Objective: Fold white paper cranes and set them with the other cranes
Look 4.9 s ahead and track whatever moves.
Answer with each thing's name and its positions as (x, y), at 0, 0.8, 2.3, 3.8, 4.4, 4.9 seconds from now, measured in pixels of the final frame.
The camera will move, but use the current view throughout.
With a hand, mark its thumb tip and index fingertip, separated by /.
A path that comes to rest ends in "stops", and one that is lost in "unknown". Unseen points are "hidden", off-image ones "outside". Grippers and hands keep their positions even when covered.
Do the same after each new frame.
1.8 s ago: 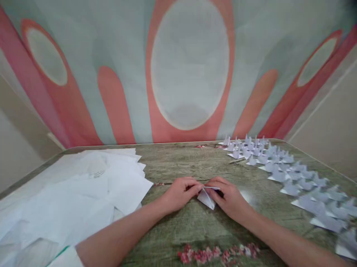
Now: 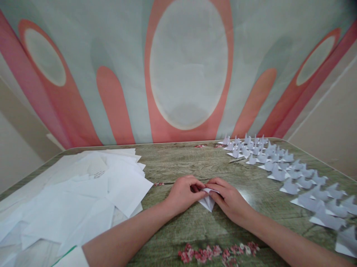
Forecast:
left hand: (208, 194)/(206, 190) (202, 195)/(205, 190) (203, 194)/(203, 197) (202, 198)/(199, 197) stops
right hand: (210, 192)/(201, 189) (210, 197)/(201, 190) (208, 198)/(203, 191) (209, 206)/(206, 193) (214, 203)/(205, 192) (212, 201)/(205, 188)

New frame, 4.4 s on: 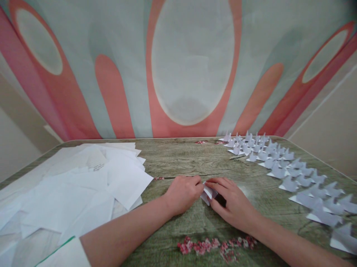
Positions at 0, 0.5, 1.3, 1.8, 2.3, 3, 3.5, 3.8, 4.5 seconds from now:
left hand: (202, 192)/(200, 190) (202, 191)/(200, 190) (199, 193)/(204, 190) (197, 191)/(204, 189) (198, 193)/(204, 188) (207, 198)/(204, 198) (210, 200)/(207, 200) (210, 203)/(206, 202) (207, 203)/(211, 198)
right hand: (213, 198)/(205, 187) (211, 196)/(204, 183) (214, 197)/(204, 192) (216, 195)/(203, 194) (221, 199)/(205, 196) (218, 195)/(205, 193) (218, 195)/(207, 196) stops

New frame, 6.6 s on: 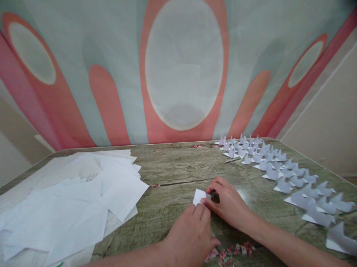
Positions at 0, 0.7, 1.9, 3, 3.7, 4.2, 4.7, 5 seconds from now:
partly folded white paper crane: (200, 197) (208, 187) (208, 195) (206, 196) (205, 193) stops
left hand: (220, 244)/(210, 214) (212, 208)/(206, 213) (199, 193)/(197, 203) (204, 205)/(208, 191) (201, 199)/(205, 188) (200, 200)/(206, 189) (205, 202)/(207, 187) (204, 202)/(206, 186)
right hand: (205, 199)/(207, 195) (214, 188)/(211, 182) (213, 188)/(207, 183) (210, 188)/(207, 191) (216, 192)/(207, 187) (214, 190)/(207, 186) (213, 194)/(206, 187) (212, 194)/(205, 188)

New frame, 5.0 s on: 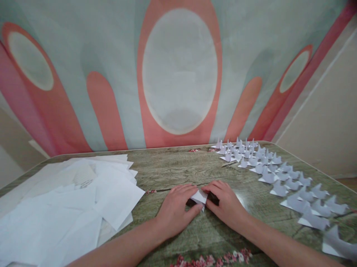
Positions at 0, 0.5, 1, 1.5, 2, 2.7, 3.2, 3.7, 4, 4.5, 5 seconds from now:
partly folded white paper crane: (200, 198) (198, 200) (196, 200) (195, 200) (195, 199) (193, 199) stops
left hand: (201, 207)/(203, 191) (197, 210)/(201, 192) (194, 205)/(198, 193) (193, 204)/(197, 192) (197, 203)/(196, 191) (195, 203)/(196, 189) (196, 204)/(196, 190) (196, 203)/(197, 189) (196, 204)/(197, 188) (195, 203)/(195, 185) (198, 198)/(200, 189)
right hand: (209, 199)/(202, 193) (206, 199)/(201, 195) (204, 201)/(199, 196) (207, 199)/(203, 193) (205, 199)/(202, 198) (202, 201)/(199, 202) (201, 199)/(199, 201) (199, 196)/(196, 192) (198, 195)/(194, 193) (198, 196)/(195, 192) (200, 197)/(198, 194)

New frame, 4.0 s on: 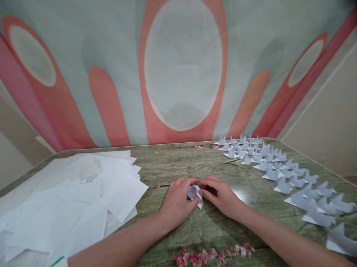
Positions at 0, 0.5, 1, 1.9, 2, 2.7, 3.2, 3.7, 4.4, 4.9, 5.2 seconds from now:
partly folded white paper crane: (195, 194) (195, 193) (195, 193) (198, 198) (198, 198) (196, 200) (196, 200) (196, 198) (197, 199) (198, 201) (200, 202)
left hand: (198, 199)/(199, 184) (197, 198)/(198, 181) (201, 193)/(203, 185) (201, 194)/(208, 188) (201, 194)/(209, 189) (204, 196)/(207, 190) (205, 196)/(207, 195) (202, 199)/(203, 184) (199, 202)/(204, 193) (196, 203)/(206, 195) (198, 204)/(203, 197)
right hand: (201, 191)/(197, 188) (201, 191)/(198, 188) (202, 192)/(200, 190) (202, 192)/(200, 195) (202, 192)/(199, 195) (203, 194)/(201, 196) (203, 194)/(201, 197) (203, 195)/(199, 196) (203, 195)/(201, 194) (204, 196)/(202, 196) (205, 195)/(203, 198)

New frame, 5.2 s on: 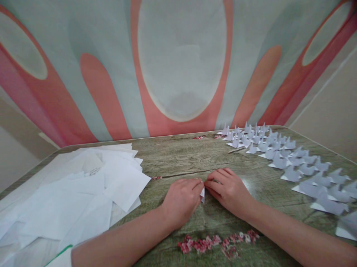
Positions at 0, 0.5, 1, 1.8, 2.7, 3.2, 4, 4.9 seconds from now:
partly folded white paper crane: (202, 192) (199, 183) (200, 184) (202, 195) (201, 191) (201, 187) (199, 186) (198, 180)
left hand: (200, 194)/(205, 187) (200, 197)/(204, 191) (214, 212)/(205, 191) (200, 193)/(204, 191) (201, 194)/(206, 186) (200, 189)/(205, 178) (199, 190)/(205, 181) (193, 179)/(195, 169)
right hand: (207, 185)/(205, 188) (209, 186)/(205, 188) (214, 186)/(203, 185) (209, 191)/(206, 191) (207, 212)/(212, 216) (211, 184)/(204, 185) (208, 185)/(201, 182) (203, 175)/(196, 177)

